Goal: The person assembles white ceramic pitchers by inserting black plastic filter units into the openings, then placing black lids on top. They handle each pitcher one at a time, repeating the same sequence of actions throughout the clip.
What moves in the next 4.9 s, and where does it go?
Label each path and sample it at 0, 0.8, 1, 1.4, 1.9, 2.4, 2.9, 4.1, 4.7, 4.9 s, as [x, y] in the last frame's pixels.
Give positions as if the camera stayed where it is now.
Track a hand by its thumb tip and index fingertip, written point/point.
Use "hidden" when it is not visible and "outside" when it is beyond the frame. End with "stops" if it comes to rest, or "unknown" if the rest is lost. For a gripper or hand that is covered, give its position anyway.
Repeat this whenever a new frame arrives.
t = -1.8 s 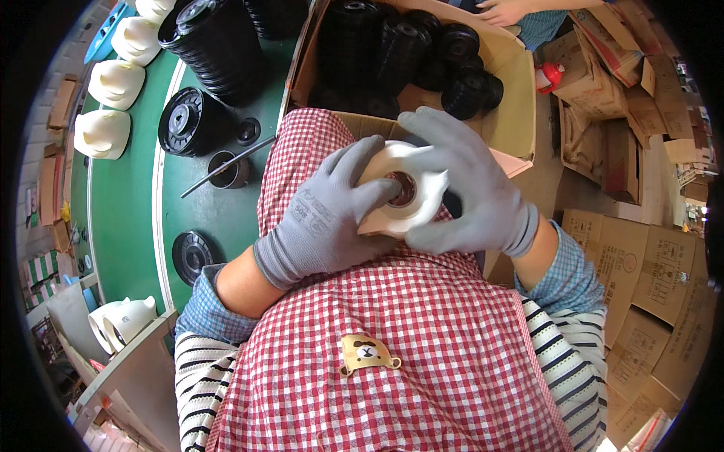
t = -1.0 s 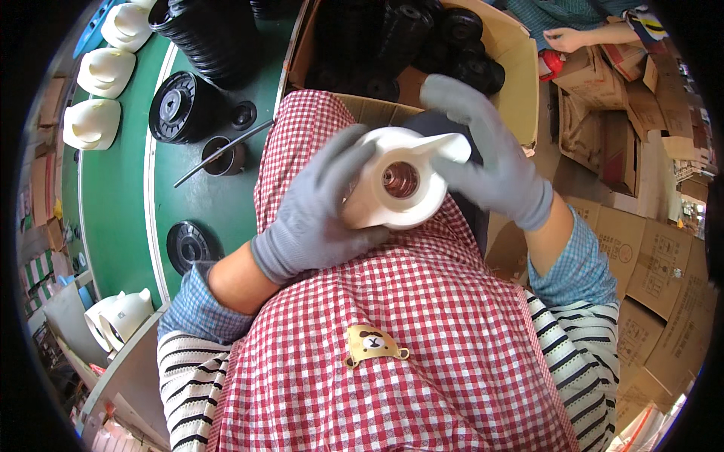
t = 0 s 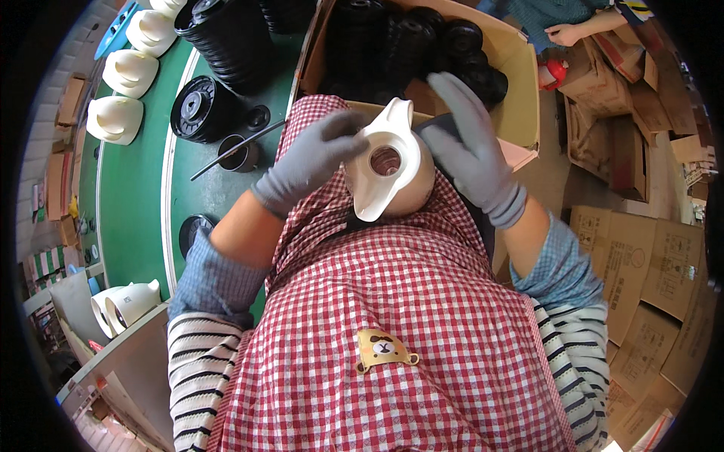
white pitcher with black base: [389, 165] [383, 166] [383, 170] [413, 101] [400, 163] [412, 146] stops
metal socket wrench with crossbar: [238, 153] [238, 153] [238, 153] [238, 153] [241, 161] [416, 76] [422, 107] [413, 83] [423, 84] [422, 77]
left hand: [378, 152]/[373, 111] [356, 116]/[363, 106] [413, 105]/[390, 117] [368, 170]/[369, 127] [227, 171]/[222, 161] [385, 67]/[378, 70] [399, 90]/[387, 95] [505, 162]/[497, 134] [345, 76]/[347, 106] [333, 58]/[353, 76]
right hand: [424, 138]/[432, 84] [405, 130]/[402, 98] [418, 152]/[413, 133] [491, 81]/[468, 67] [444, 128]/[434, 109] [450, 75]/[434, 60] [453, 107]/[434, 96] [497, 19]/[403, 30] [454, 107]/[461, 110] [453, 100]/[461, 106]

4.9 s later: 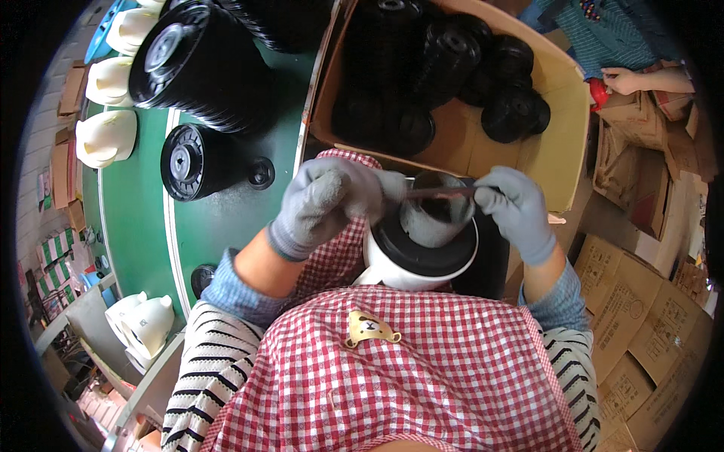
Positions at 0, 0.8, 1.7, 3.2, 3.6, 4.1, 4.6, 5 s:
white pitcher with black base: [420, 246] [129, 248] [135, 97] stops
metal socket wrench with crossbar: [436, 207] [269, 201] [233, 226] stops
white pitcher with printed design: [147, 325] [147, 325] [147, 325] [237, 267] [228, 254] [235, 231] [249, 230] [281, 240]
round black plastic base: [170, 47] [170, 47] [170, 47] [170, 47] [237, 4] [316, 269] [346, 349] [324, 308]
left hand: [319, 187]/[348, 196] [143, 282]/[142, 259] [137, 199]/[112, 209] [244, 241]/[259, 218] [205, 262]/[208, 245] [196, 258]/[201, 233] [200, 262]/[212, 226] [231, 257]/[251, 221]
right hand: [474, 196]/[482, 193] [316, 164]/[325, 156] [318, 168]/[308, 159] [219, 295]/[185, 231] outside [341, 256]/[310, 221] [376, 391]/[324, 306] [366, 368]/[315, 259]

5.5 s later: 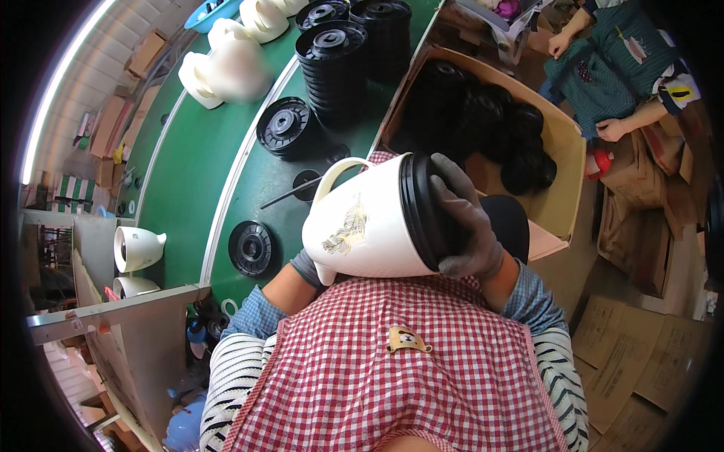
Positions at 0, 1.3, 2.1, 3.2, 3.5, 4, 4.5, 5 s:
white pitcher with printed design: [368, 220] [393, 218] [416, 185] [446, 250] [448, 238] [457, 258] [458, 249] [451, 241]
round black plastic base: [430, 212] [483, 235] hidden hidden hidden hidden hidden hidden
left hand: [344, 193]/[369, 179] [367, 189]/[389, 173] [382, 170]/[381, 139] [435, 276]/[444, 247] [430, 241]/[440, 193] [456, 236]/[458, 207] [461, 238]/[469, 211] [462, 229]/[465, 205]
right hand: [434, 281]/[425, 187] [444, 310]/[496, 197] [494, 205]/[483, 162] [447, 279]/[456, 261] [475, 247]/[489, 207] [437, 173]/[426, 166] [458, 247]/[483, 216] [457, 231]/[474, 215]

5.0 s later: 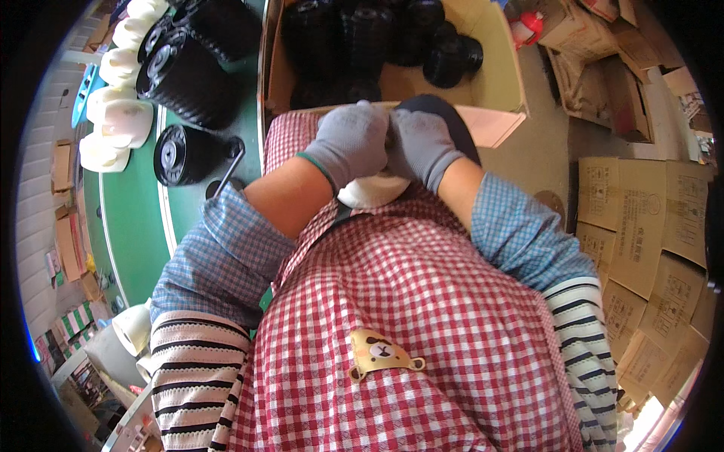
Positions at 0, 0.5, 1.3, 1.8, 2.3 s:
left hand: [379, 151]/[372, 125] [381, 165]/[376, 141] [296, 165]/[329, 186] [310, 185]/[311, 175] [358, 211]/[337, 190]
right hand: [377, 156]/[391, 129] [380, 167]/[396, 137] [411, 161]/[398, 130] [386, 166]/[381, 122] [385, 177]/[393, 130]

